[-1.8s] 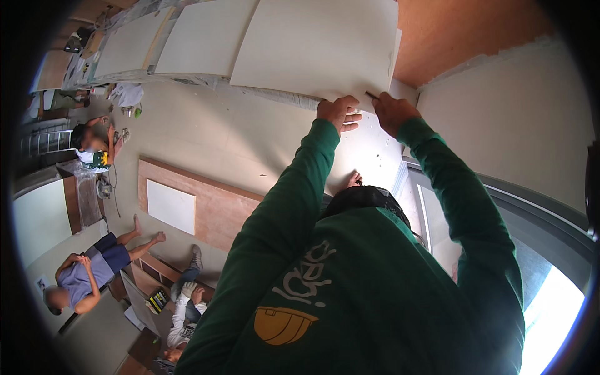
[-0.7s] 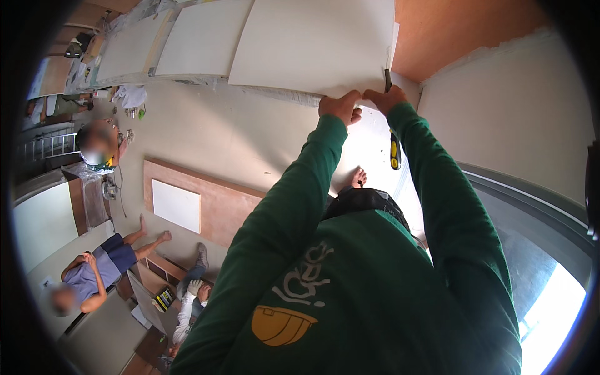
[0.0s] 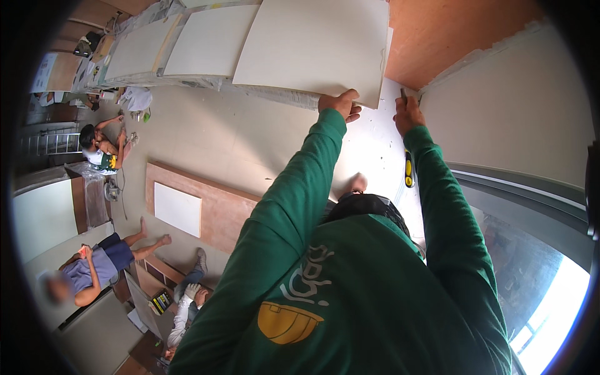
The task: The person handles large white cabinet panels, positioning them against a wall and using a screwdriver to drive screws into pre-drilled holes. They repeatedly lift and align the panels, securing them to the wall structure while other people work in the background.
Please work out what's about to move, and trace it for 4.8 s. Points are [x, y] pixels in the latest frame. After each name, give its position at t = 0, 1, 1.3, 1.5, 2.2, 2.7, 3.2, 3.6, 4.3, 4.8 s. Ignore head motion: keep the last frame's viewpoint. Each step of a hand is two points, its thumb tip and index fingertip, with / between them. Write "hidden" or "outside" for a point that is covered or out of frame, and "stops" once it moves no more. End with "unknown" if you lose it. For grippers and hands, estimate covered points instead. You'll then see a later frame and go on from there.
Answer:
white square cabinet panel: [315, 42] [320, 39] [319, 39] [319, 39] [321, 38] [318, 5] outside outside outside outside
file with black and yellow handle: [407, 141] [401, 141] [407, 147] [401, 153] [379, 137] [408, 90] [420, 36] [423, 22] [428, 23] outside
left hand: [360, 94]/[352, 98] [336, 108]/[333, 76] [297, 94]/[263, 62] [274, 106]/[254, 69] [344, 93]/[362, 79] [358, 39]/[365, 25] outside outside outside outside
right hand: [398, 98]/[402, 105] [386, 116]/[385, 118] [392, 120]/[391, 124] [389, 120]/[387, 127] [386, 106]/[379, 115] [414, 59]/[400, 59] outside/[410, 3] outside outside outside

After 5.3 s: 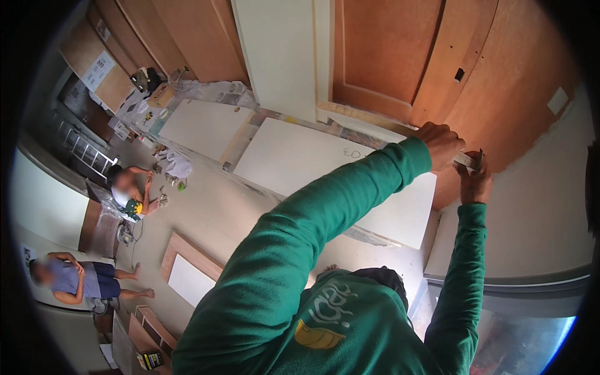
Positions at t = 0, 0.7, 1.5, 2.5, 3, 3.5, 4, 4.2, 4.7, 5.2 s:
white square cabinet panel: [380, 131] [381, 153] [376, 182] [374, 183] [373, 184] [374, 181] [379, 169] [385, 146] [403, 107] [404, 97]
file with black and yellow handle: [481, 161] [461, 200] [428, 247] [426, 247] [426, 246] [426, 250] [456, 228] [471, 195] [485, 138] [483, 115]
left hand: [448, 157]/[453, 149] [428, 195]/[441, 184] [308, 199]/[310, 202] [316, 213]/[316, 215] [315, 214]/[316, 214] [307, 208]/[314, 207] [317, 184]/[317, 159] [332, 140]/[326, 121] [361, 71]/[349, 59] [367, 55]/[358, 48]
right hand: [455, 163]/[465, 157] [439, 197]/[453, 191] [409, 249]/[430, 238] [407, 250]/[429, 238] [407, 249]/[429, 238] [408, 252]/[428, 228] [439, 223]/[449, 205] [456, 184]/[465, 174] [469, 113]/[475, 115] [464, 94]/[473, 96]

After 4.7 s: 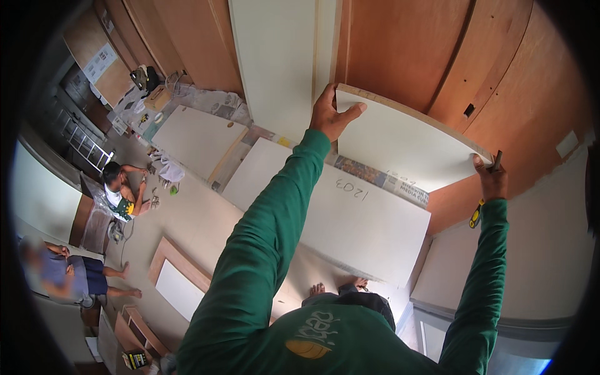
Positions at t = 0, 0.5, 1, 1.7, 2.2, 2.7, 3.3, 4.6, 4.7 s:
white square cabinet panel: [405, 142] [407, 129] [404, 128] [407, 132] [398, 153] [378, 223] [368, 217] [369, 225] [369, 225]
file with black and yellow handle: [487, 186] [490, 158] [490, 143] [485, 148] [479, 186] [426, 297] [443, 320] [403, 316] [403, 316]
left hand: [363, 105]/[351, 88] [372, 84]/[363, 74] [368, 81]/[359, 70] [365, 81]/[355, 73] [335, 114]/[321, 105] [305, 226]/[306, 225] [306, 230]/[308, 247] [380, 305]/[380, 306] [380, 306]/[380, 306]
right hand: [475, 158]/[481, 158] [473, 134]/[481, 135] [468, 138]/[483, 134] [471, 135]/[474, 132] [462, 175]/[469, 166] [407, 290]/[431, 271] [483, 331]/[468, 307] [444, 322]/[441, 313] [448, 323]/[443, 313]

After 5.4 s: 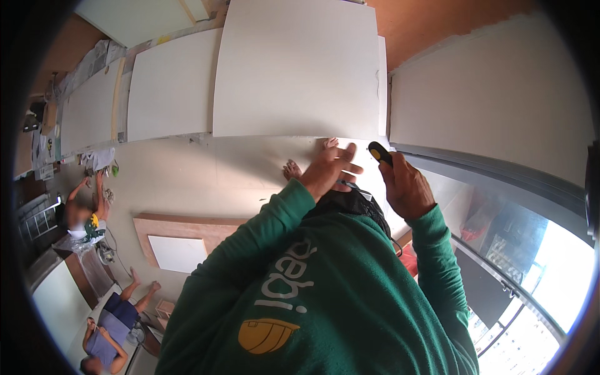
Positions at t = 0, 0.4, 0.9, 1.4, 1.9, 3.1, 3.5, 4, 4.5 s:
white square cabinet panel: [298, 66] [294, 66] [294, 68] [292, 76] [295, 72] [291, 66] [290, 58] [282, 52] [284, 56]
file with black and yellow handle: [394, 167] [405, 160] [404, 149] [383, 132] [395, 123] [381, 151] [314, 126] [299, 113] [297, 114]
left hand: [358, 147]/[357, 155] [342, 129]/[348, 139] [344, 124]/[348, 139] [354, 123]/[353, 130] [356, 125]/[354, 133] [223, 129]/[231, 133] [240, 116]/[249, 124] stops
right hand: [385, 168]/[390, 160] [383, 142]/[392, 141] [371, 131]/[383, 130] [370, 134]/[383, 128] [385, 125]/[398, 122] [366, 148]/[370, 145] [284, 121]/[298, 116] [259, 116]/[275, 107] [258, 121]/[270, 110]

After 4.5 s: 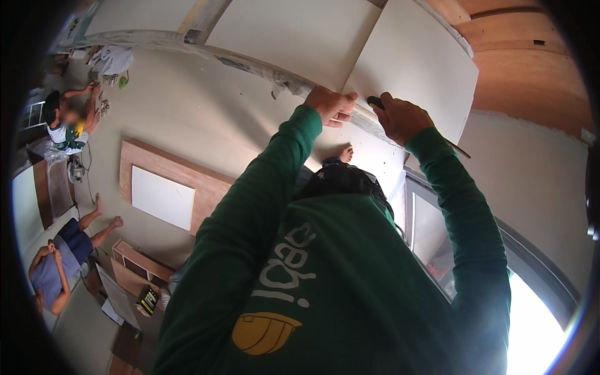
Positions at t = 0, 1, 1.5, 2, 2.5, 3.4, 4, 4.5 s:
white square cabinet panel: [417, 70] [419, 67] [415, 70] [421, 77] [421, 77] [415, 80] stops
file with black and yellow handle: [414, 125] [390, 116] [452, 89] [437, 191] [464, 224] [454, 168] [470, 153] [465, 149]
left hand: [358, 94]/[349, 103] [366, 97]/[356, 110] [361, 100]/[347, 119] [422, 148]/[407, 177] [477, 217]/[470, 215] [426, 141]/[412, 146] [428, 147]/[417, 151] [428, 146]/[416, 148]
right hand: [379, 109]/[388, 106] [375, 112]/[390, 115] [432, 90]/[437, 93] [426, 205]/[431, 189] [492, 214]/[478, 196] [447, 165]/[449, 164] [448, 154]/[449, 151] [449, 149]/[451, 148]

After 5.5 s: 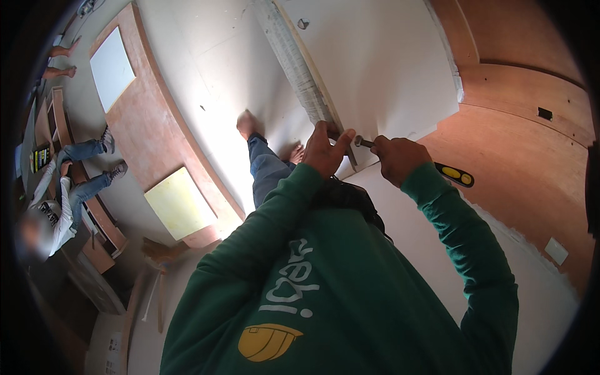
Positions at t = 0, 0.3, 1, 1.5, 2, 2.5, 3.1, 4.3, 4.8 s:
file with black and yellow handle: [417, 163] [415, 165] [408, 148] [390, 146] [383, 144] [383, 145] [381, 142] [390, 142] [376, 152]
left hand: [351, 133]/[336, 134] [351, 132]/[337, 134] [353, 124]/[335, 123] [352, 122]/[333, 120] [349, 122]/[334, 121] [351, 125]/[343, 127] [350, 123]/[343, 127] [344, 121]/[334, 127] [360, 116]/[345, 121]
right hand: [377, 148]/[381, 148] [374, 153]/[377, 153] [378, 142]/[382, 142] [376, 137]/[380, 136] [376, 137]/[380, 135] [373, 135]/[378, 133] [373, 135]/[378, 133] [384, 134]/[385, 138] [372, 154]/[363, 139]

